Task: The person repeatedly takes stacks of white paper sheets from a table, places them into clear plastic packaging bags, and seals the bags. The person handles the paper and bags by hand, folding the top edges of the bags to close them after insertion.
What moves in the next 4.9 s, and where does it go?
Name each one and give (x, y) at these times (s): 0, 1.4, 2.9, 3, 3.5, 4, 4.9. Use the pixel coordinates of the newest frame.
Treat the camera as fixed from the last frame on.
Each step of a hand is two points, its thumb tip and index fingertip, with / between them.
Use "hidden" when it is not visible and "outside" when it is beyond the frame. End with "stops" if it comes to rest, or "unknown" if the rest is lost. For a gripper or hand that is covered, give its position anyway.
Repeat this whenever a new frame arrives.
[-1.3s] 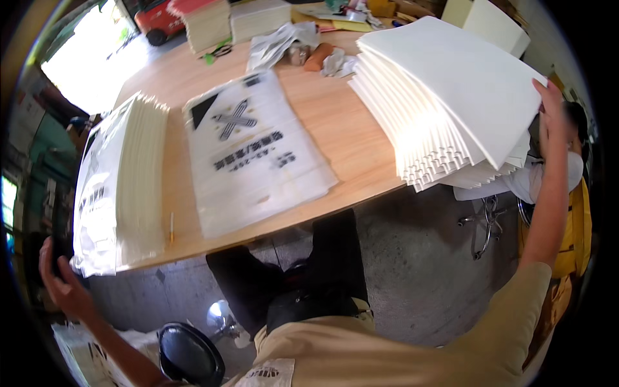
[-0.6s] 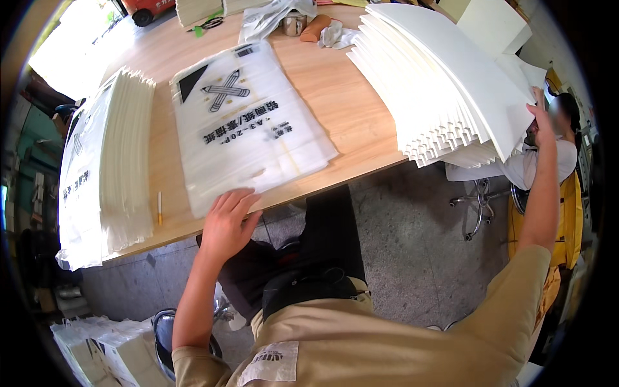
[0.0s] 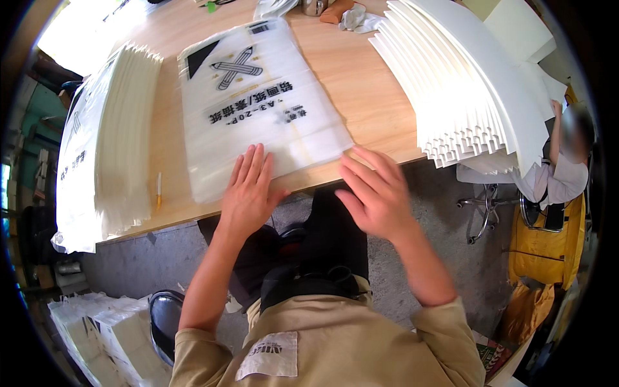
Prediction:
left hand: (282, 191)/(269, 152) (286, 165)/(280, 157) (283, 157)/(276, 155) (282, 157)/(274, 154) (292, 168)/(285, 153) (278, 158)/(274, 154) (257, 122)/(255, 125)
right hand: (341, 193)/(345, 169) (302, 187)/(302, 164) (304, 182)/(307, 159) (314, 189)/(318, 169) (308, 178)/(308, 162) (312, 179)/(313, 162) (295, 133)/(302, 149)

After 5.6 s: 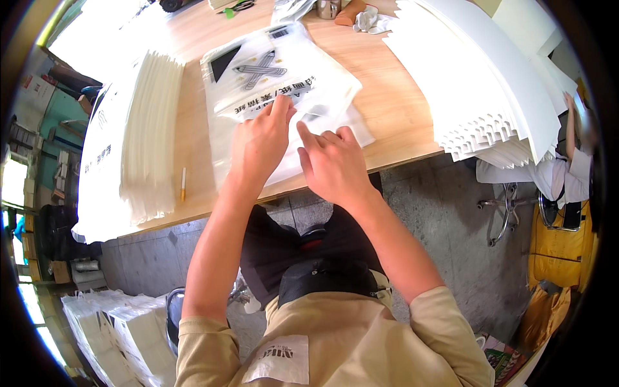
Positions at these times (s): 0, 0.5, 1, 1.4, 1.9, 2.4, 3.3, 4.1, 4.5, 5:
clear printed plastic bag: (276, 82) (276, 92) (274, 90) (268, 99) (277, 118) (290, 125) (296, 98) (290, 88) (275, 83) (281, 87)
left hand: (291, 112)/(285, 110) (299, 119)/(293, 116) (301, 101)/(295, 101) (311, 108)/(308, 104) (340, 170)/(349, 156) (354, 206)/(364, 191) (330, 225)/(336, 209) (312, 175)/(308, 170) (298, 148)/(296, 146) (290, 134)/(286, 131)
right hand: (306, 153)/(306, 133) (324, 113)/(318, 109) (317, 97)/(307, 93) (284, 111)/(290, 93) (269, 84)/(282, 61) (267, 67)/(280, 47) (267, 59)/(279, 53) (293, 88)/(296, 72) (266, 89)/(268, 76) (273, 112)/(277, 98)

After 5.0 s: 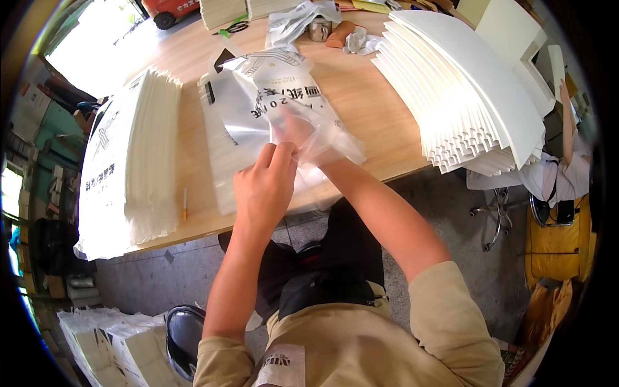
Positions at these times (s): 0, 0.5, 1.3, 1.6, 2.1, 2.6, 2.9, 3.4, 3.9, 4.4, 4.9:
clear printed plastic bag: (282, 108) (291, 130) (322, 128) (299, 127) (313, 126) (335, 112) (325, 120) (307, 102) (326, 109) (315, 113) (347, 108)
bundle of white paper sheets: (479, 70) (479, 70) (479, 70) (479, 70) (479, 70) (479, 70) (479, 70) (479, 70) (479, 70) (489, 84) (519, 77)
left hand: (293, 154)/(290, 151) (252, 116)/(241, 99) (244, 93)/(244, 84) (253, 107)/(248, 96) (268, 122)/(259, 109) (353, 204)/(336, 127) (304, 175)/(313, 127) (277, 150)/(295, 130) (295, 194)/(295, 140) (274, 195)/(258, 146) (297, 192)/(300, 151)
right hand: (273, 132)/(276, 118) (294, 142)/(282, 136) (288, 154)/(313, 104) (272, 166)/(290, 119) (328, 169)/(340, 139) (317, 148)/(325, 113) (287, 136)/(305, 90) (283, 155)/(293, 132) (568, 160)/(559, 158) (541, 121)/(536, 124) unknown

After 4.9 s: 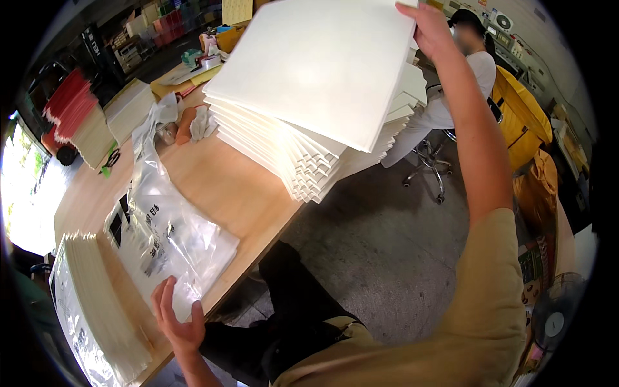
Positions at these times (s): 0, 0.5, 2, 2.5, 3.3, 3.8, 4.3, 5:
clear printed plastic bag: (174, 232) (168, 319) stops
bundle of white paper sheets: (319, 63) (221, 86) (141, 214) (120, 210) (138, 196) (148, 197) (157, 203) (154, 206)
left hand: (193, 304)/(170, 279) (201, 283)/(234, 241) (119, 337)/(99, 323) (60, 309)/(50, 296) (94, 272)/(87, 262) (121, 287)/(111, 277) (130, 286)/(120, 276) (128, 293)/(124, 286)

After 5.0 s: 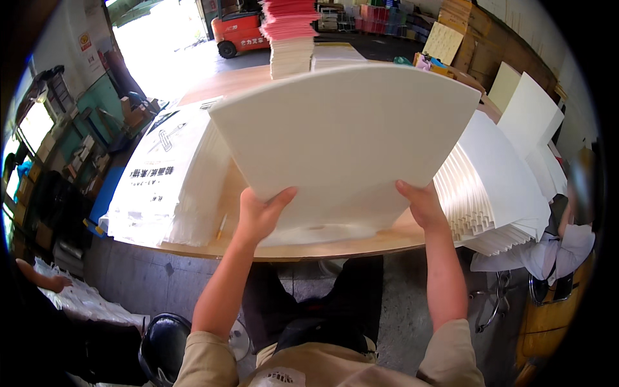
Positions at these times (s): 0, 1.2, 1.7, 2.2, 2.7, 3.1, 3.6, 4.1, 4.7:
clear printed plastic bag: (319, 234) (319, 234) (319, 234) (319, 234) (328, 164) (347, 168) (363, 202) (384, 214) (371, 189)
bundle of white paper sheets: (339, 150) (342, 210) (332, 241) (455, 223) (429, 248) (389, 253) (393, 235) (385, 197) (364, 191)
left hand: (290, 188)/(288, 180) (355, 267)/(327, 231) (352, 293)/(331, 267) (368, 258)/(356, 221) (337, 188)/(334, 185) (369, 185)/(358, 187) (421, 254)/(419, 249) (434, 335)/(439, 325) (334, 292)/(323, 260)
right hand: (398, 182)/(399, 161) (357, 283)/(356, 233) (364, 303)/(370, 275) (456, 283)/(460, 264) (437, 298)/(444, 289) (418, 306)/(425, 293) (420, 294)/(426, 277) (391, 243)/(393, 230) (383, 227)/(389, 193)

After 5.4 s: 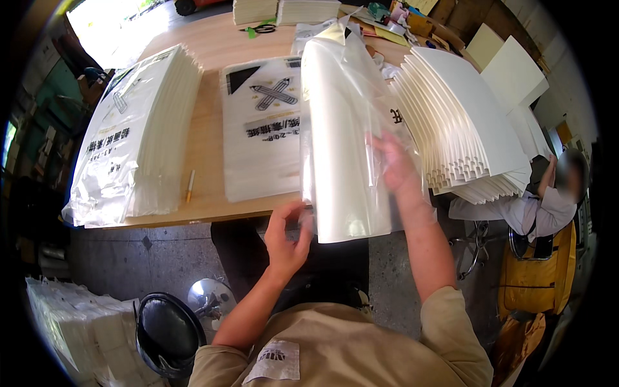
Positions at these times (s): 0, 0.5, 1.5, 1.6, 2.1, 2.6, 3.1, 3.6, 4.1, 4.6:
clear printed plastic bag: (356, 140) (358, 135) (314, 145) (308, 146) (302, 160) (312, 163) (318, 165) (327, 164) (325, 163) (319, 162)
bundle of white paper sheets: (348, 140) (351, 135) (314, 151) (308, 152) (301, 164) (310, 169) stops
left hand: (308, 222)/(300, 206) (303, 237)/(305, 237) (321, 242)/(271, 188) (312, 241)/(277, 189) (283, 244)/(291, 217) (289, 239)/(294, 221) (334, 235)/(341, 219) (341, 235)/(348, 230) (342, 236)/(349, 228) (342, 229)/(355, 212)
right hand: (375, 137)/(367, 129) (364, 129)/(363, 120) (336, 151)/(350, 129) (335, 151)/(353, 123) (320, 175)/(323, 145) (344, 245)/(346, 247) (349, 230)/(344, 232) (353, 234)/(358, 232) (356, 226)/(351, 223) (341, 221)/(339, 212)

